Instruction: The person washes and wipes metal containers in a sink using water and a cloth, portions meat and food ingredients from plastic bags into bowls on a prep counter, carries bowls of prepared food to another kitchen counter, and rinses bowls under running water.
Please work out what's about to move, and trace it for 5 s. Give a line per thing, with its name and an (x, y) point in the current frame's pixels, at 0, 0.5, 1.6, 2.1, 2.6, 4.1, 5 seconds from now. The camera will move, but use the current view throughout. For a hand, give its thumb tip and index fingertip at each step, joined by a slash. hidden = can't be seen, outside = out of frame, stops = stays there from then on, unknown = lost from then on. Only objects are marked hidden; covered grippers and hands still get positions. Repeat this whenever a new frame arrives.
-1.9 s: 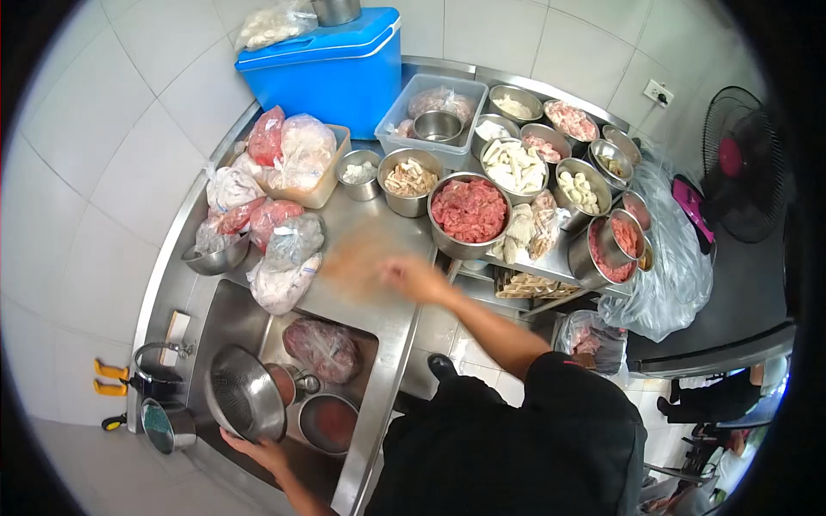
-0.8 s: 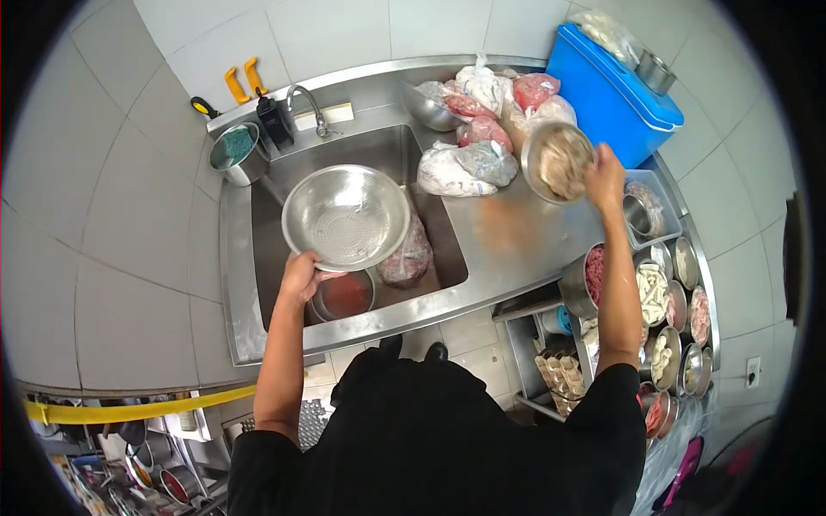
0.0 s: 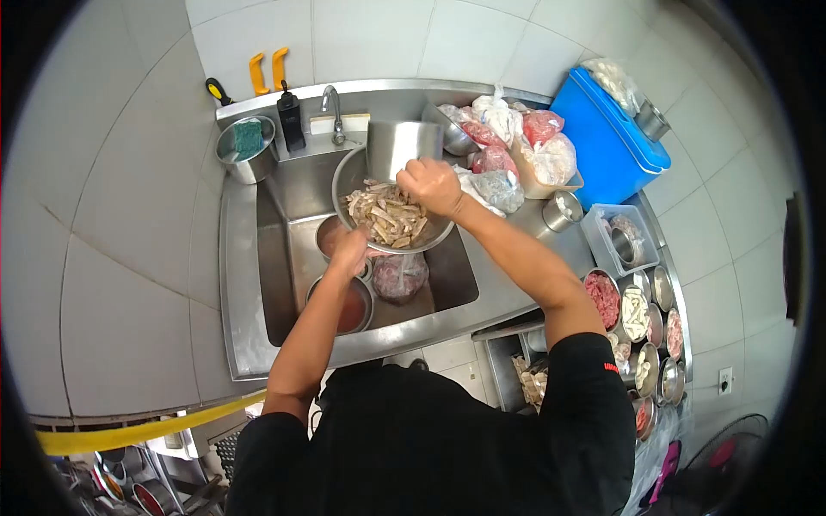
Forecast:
wide steel bowl: (391, 210) (398, 203) (387, 198) (585, 182) (638, 238) (631, 235) (631, 235)
cylindrical steel pot: (404, 151) (455, 140) (522, 203) (537, 265) (543, 288) (342, 180) (327, 202)
left hand: (371, 230)/(372, 211) (367, 233)/(369, 216) (346, 228)/(355, 222) (550, 181)/(552, 182) (626, 230)/(622, 232) (324, 174)/(323, 170) (320, 179)/(319, 184)
right hand: (409, 183)/(412, 181) (493, 152)/(495, 150) (545, 226)/(547, 225) (544, 284)/(547, 291) (550, 306)/(550, 312) (371, 181)/(374, 183) (324, 183)/(318, 184)

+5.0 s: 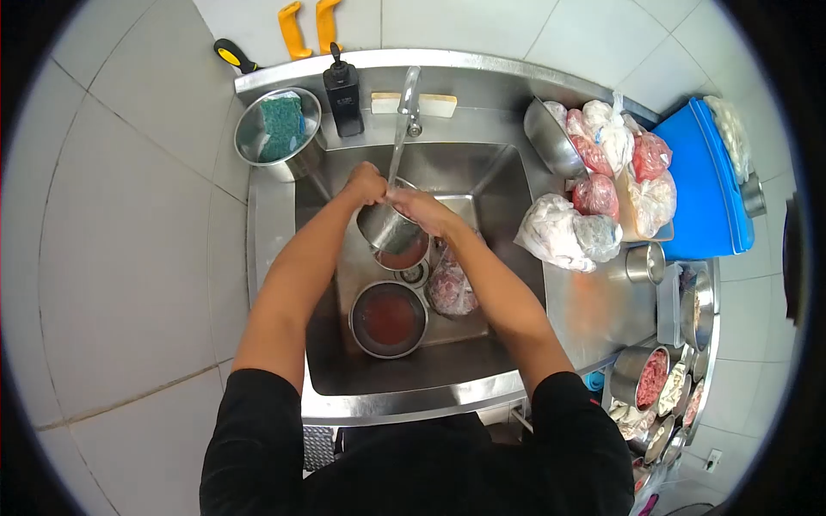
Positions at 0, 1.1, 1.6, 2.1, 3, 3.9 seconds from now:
cylindrical steel pot: (391, 221) (397, 233) (414, 214) (399, 201) (403, 224) (418, 227)
left hand: (382, 184)/(381, 189) (393, 203)/(391, 200) (395, 181)/(387, 185) (380, 192)/(389, 205) (387, 199)/(391, 190) (395, 205)/(405, 186)
right hand: (389, 196)/(380, 197) (417, 201)/(412, 201) (409, 189)/(414, 193) (382, 229)/(382, 219) (380, 251)/(382, 248) (409, 204)/(411, 208)

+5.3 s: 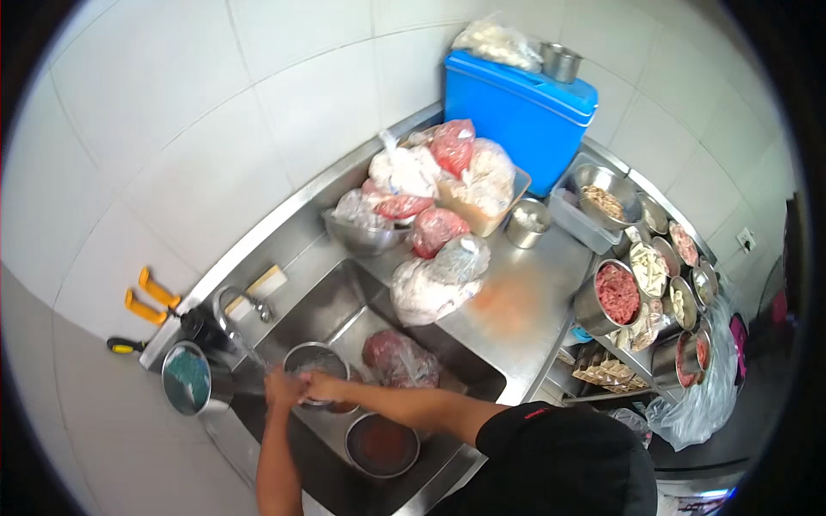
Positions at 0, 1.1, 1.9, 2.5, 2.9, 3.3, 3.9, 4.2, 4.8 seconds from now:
cylindrical steel pot: (316, 373) (302, 389) (379, 402) (517, 407) (590, 402) (609, 383) (607, 405) (602, 400) (565, 257)
beige cloth: (635, 328) (635, 328) (635, 328) (635, 328) (635, 328) (682, 322) (689, 394) (656, 444) (620, 470)
left hand: (293, 374)/(281, 367) (261, 382)/(262, 381) (293, 328)/(277, 302) (505, 378)/(509, 380) (588, 372)/(588, 366) (606, 358)/(604, 363) (624, 398)/(605, 377) (607, 413)/(604, 402) (579, 277)/(581, 262)
right hand: (301, 400)/(299, 391) (285, 383)/(287, 380) (382, 362)/(388, 369) (540, 363)/(530, 368) (649, 331)/(652, 329) (705, 298)/(702, 300) (729, 390)/(725, 376) (694, 438)/(686, 430) (639, 465)/(638, 462)

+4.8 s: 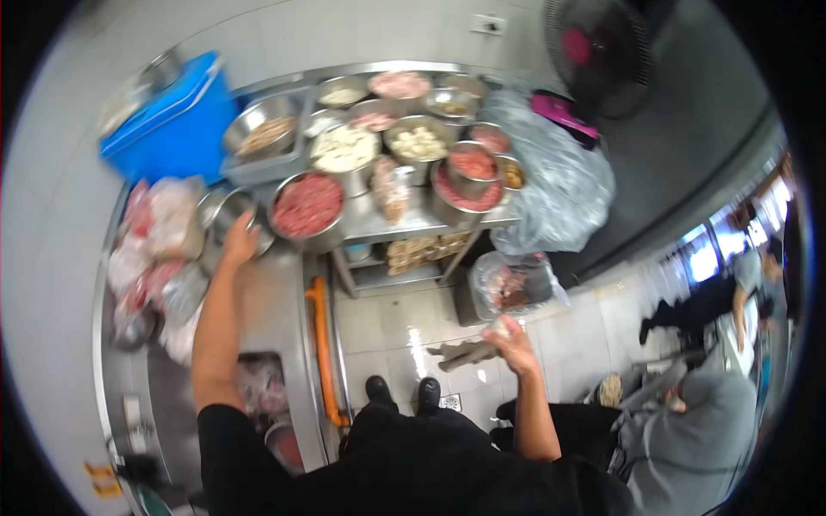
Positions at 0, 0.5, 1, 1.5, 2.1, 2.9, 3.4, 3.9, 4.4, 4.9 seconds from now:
beige cloth: (471, 348) (460, 326) (449, 302) (488, 309) (495, 316) (443, 337) (446, 319) (408, 306) (403, 306) (425, 318)
left hand: (258, 227)/(252, 213) (305, 270)/(295, 236) (449, 299)/(455, 274) (482, 289)/(486, 286) (498, 306)/(490, 292) (446, 310)/(447, 309) (418, 297)/(449, 296) (400, 272)/(405, 260) (397, 279)/(397, 278) (324, 294)/(312, 288)
right hand: (486, 332)/(492, 324) (456, 321)/(461, 320) (482, 304)/(484, 295) (495, 343)/(496, 316) (508, 321)/(496, 309) (461, 312)/(428, 315) (444, 331)/(429, 329) (413, 299)/(408, 305) (394, 313)/(399, 318) (419, 331)/(433, 314)

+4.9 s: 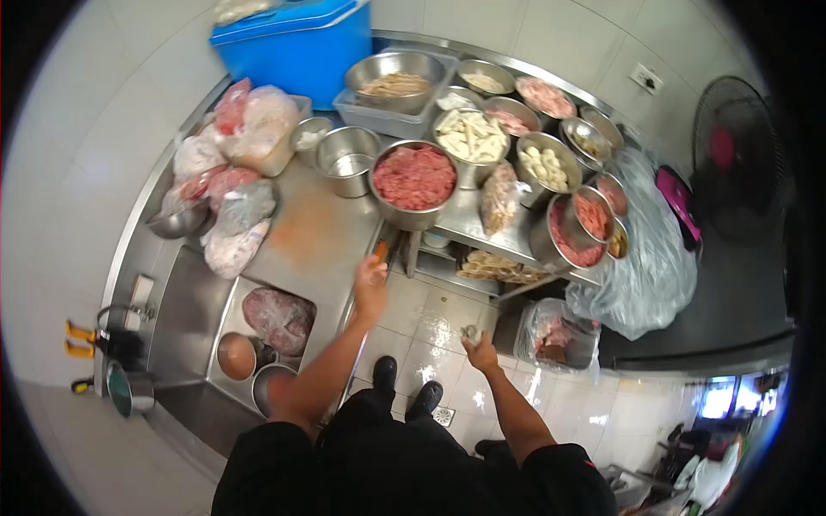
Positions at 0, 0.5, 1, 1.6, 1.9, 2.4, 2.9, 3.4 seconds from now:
cylindrical steel pot: (351, 160) (351, 160) (271, 171) (247, 341) (429, 357) (499, 372) (485, 331) (501, 384)
beige cloth: (471, 335) (495, 422) (488, 397) (423, 362) (438, 368) (537, 335) (526, 363) (520, 350)
left hand: (390, 272)/(381, 260) (348, 178)/(350, 157) (259, 175)/(258, 183) (208, 339)/(225, 323) (448, 357)/(445, 334) (485, 332)/(482, 345) (464, 315)/(461, 319) (503, 365)/(481, 370)
right hand: (459, 346)/(480, 335) (487, 419)/(494, 421) (489, 391)/(484, 394) (418, 387)/(428, 369) (445, 390)/(451, 373) (538, 325)/(522, 327) (500, 376)/(524, 358) (530, 333)/(510, 331)

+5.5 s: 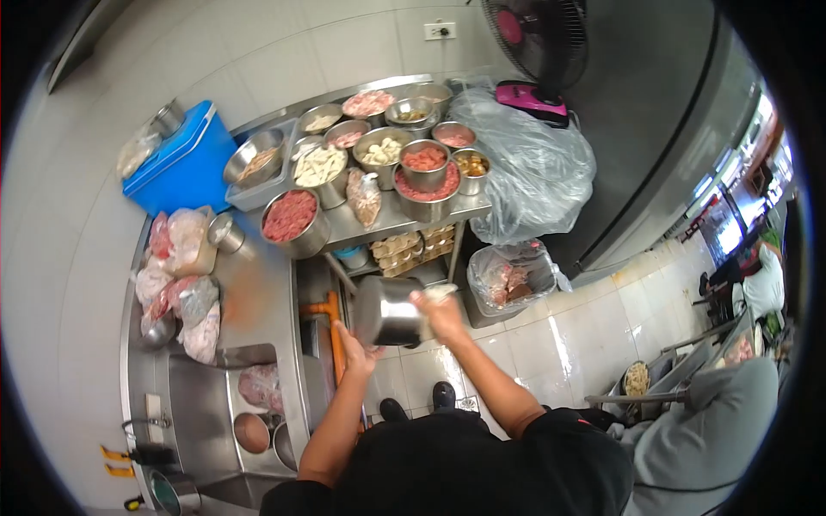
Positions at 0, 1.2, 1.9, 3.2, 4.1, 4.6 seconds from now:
cylindrical steel pot: (388, 312) (363, 345) (234, 415) (246, 489) (255, 510) (247, 506)
beige cloth: (438, 297) (368, 348) (238, 404) (244, 478) (251, 504) (247, 500)
left hand: (349, 320)/(365, 316) (318, 348)/(349, 329) (217, 427)/(222, 398) (238, 504)/(229, 482) outside outside/(241, 509)
right hand: (413, 299)/(414, 304) (355, 345)/(355, 329) (238, 273)/(242, 273) (219, 382)/(220, 380) (172, 450)/(174, 448) (182, 426)/(177, 422)

